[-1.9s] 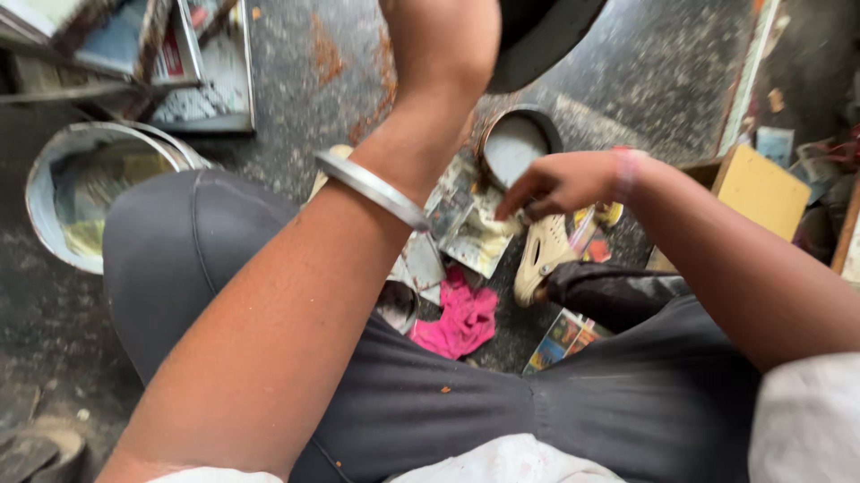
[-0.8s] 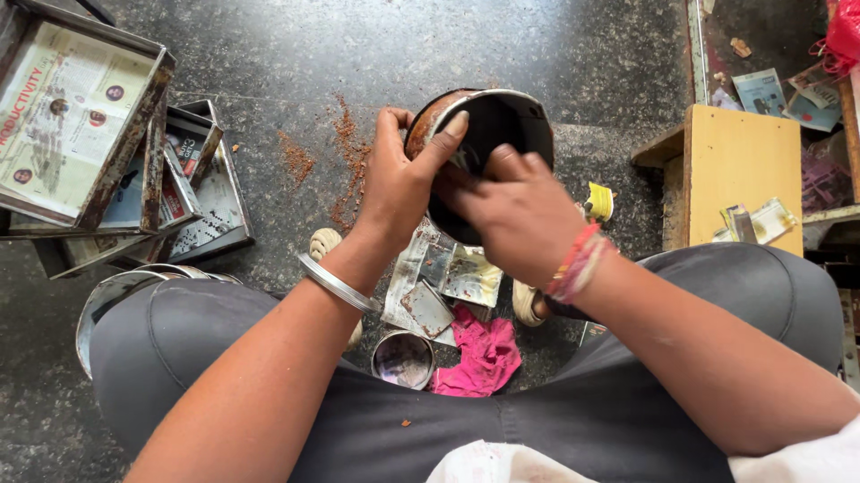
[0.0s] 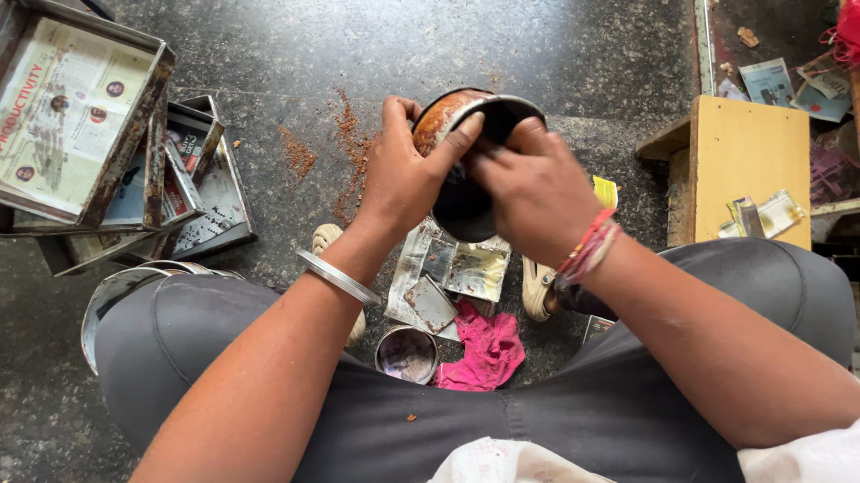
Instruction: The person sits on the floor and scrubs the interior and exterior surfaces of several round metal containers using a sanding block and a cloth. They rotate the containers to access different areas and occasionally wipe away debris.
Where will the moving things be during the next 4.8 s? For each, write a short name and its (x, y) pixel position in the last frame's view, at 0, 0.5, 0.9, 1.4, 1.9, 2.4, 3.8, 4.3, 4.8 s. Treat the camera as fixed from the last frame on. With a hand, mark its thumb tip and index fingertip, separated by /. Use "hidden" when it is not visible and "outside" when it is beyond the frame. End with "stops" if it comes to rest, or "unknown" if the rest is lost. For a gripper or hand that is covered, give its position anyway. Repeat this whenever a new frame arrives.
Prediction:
round black metal tin with rusty orange side: (477, 154) (475, 155) (471, 154) (452, 125) (470, 130) (455, 122) (452, 117) (454, 117) (456, 123)
small whitish lump: hidden hidden hidden (459, 160) (463, 159) (467, 158) (489, 169) (490, 161) (494, 157)
left hand: (471, 122)/(420, 116) (473, 122)/(420, 114) (470, 120)/(417, 109) (442, 92)/(392, 81) (476, 126)/(414, 74) (463, 111)/(397, 59) (452, 96)/(392, 57) (455, 98)/(394, 59) (462, 105)/(402, 61)
right hand: (494, 191)/(473, 168) (483, 210)/(468, 198) (491, 199)/(474, 184) (499, 192)/(460, 153) (455, 243)/(475, 212) (486, 175)/(468, 158) (474, 202)/(490, 187) (478, 194)/(482, 177) (471, 201)/(495, 175)

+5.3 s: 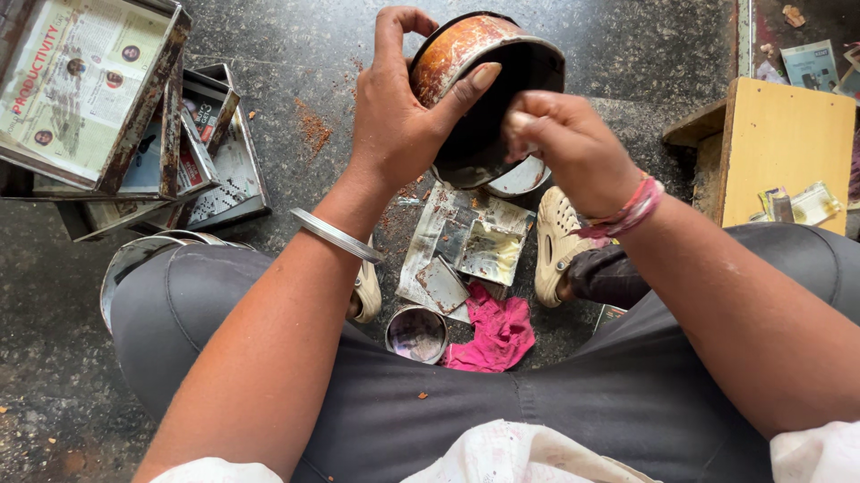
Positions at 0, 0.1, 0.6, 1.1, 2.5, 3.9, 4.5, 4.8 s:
round black metal tin with rusty orange side: (488, 97) (486, 97) (453, 111) (466, 117) (451, 119) (492, 62) (489, 51) (471, 98)
left hand: (490, 73)/(428, 30) (485, 71)/(427, 33) (440, 69)/(411, 45) (482, 93)/(450, 41) (428, 111)/(411, 72) (479, 101)/(386, 3) (464, 73)/outside (449, 63)/outside
right hand: (511, 119)/(515, 146) (496, 134)/(505, 154) (449, 212)/(429, 187) (483, 176)/(513, 180) (448, 243)/(457, 223) (464, 188)/(452, 172) (457, 152)/(450, 136) (445, 184)/(434, 160)

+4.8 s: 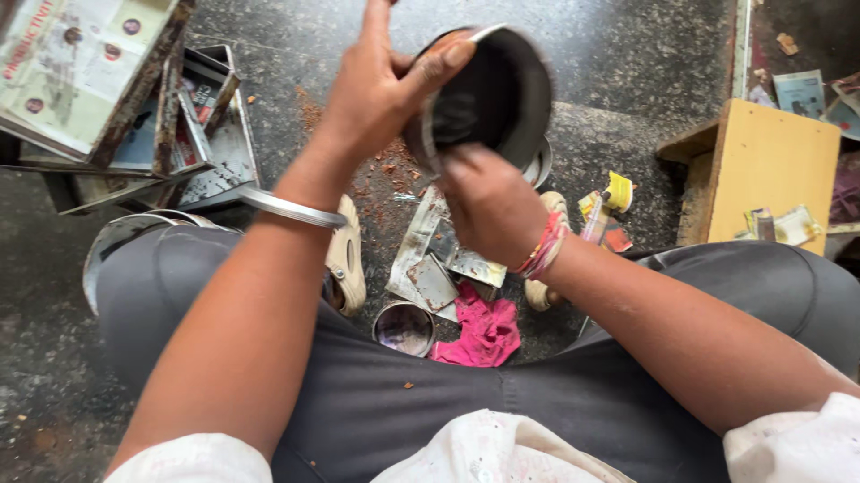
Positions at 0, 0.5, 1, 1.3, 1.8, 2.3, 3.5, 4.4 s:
round black metal tin with rusty orange side: (478, 101) (441, 142) (437, 92) (426, 62) (409, 48) (412, 43) (465, 129) (469, 147)
left hand: (460, 64)/outside (436, 113)/(417, 0) (442, 80)/(388, 31) (438, 70)/(393, 48) (417, 60)/(384, 54) (430, 59)/(390, 42) (482, 109)/outside (475, 136)/(440, 5)
right hand: (447, 182)/(439, 158) (436, 239)/(440, 225) (527, 203)/(520, 200) (518, 233)/(485, 217) (505, 236)/(480, 216) (506, 232)/(489, 209) (636, 130)/(638, 132) (639, 54)/(635, 83)

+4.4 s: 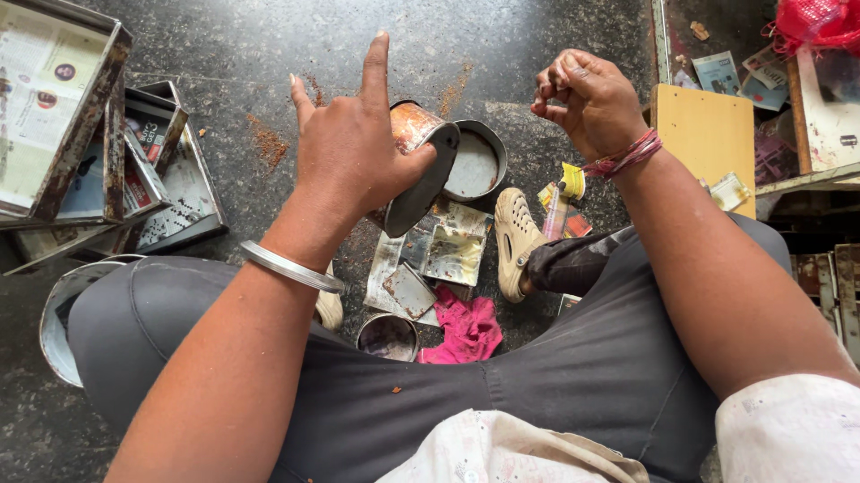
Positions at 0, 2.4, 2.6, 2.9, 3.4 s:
round black metal tin with rusty orange side: (417, 164) (379, 100) (397, 97) (423, 94) (444, 146)
left hand: (421, 152)/(368, 32) (391, 104)/(335, 49) unknown
right hand: (565, 59)/(566, 87) (393, 260)/(380, 243) (384, 222)/(371, 197) (496, 157)/(477, 96) (743, 316)/(785, 323)

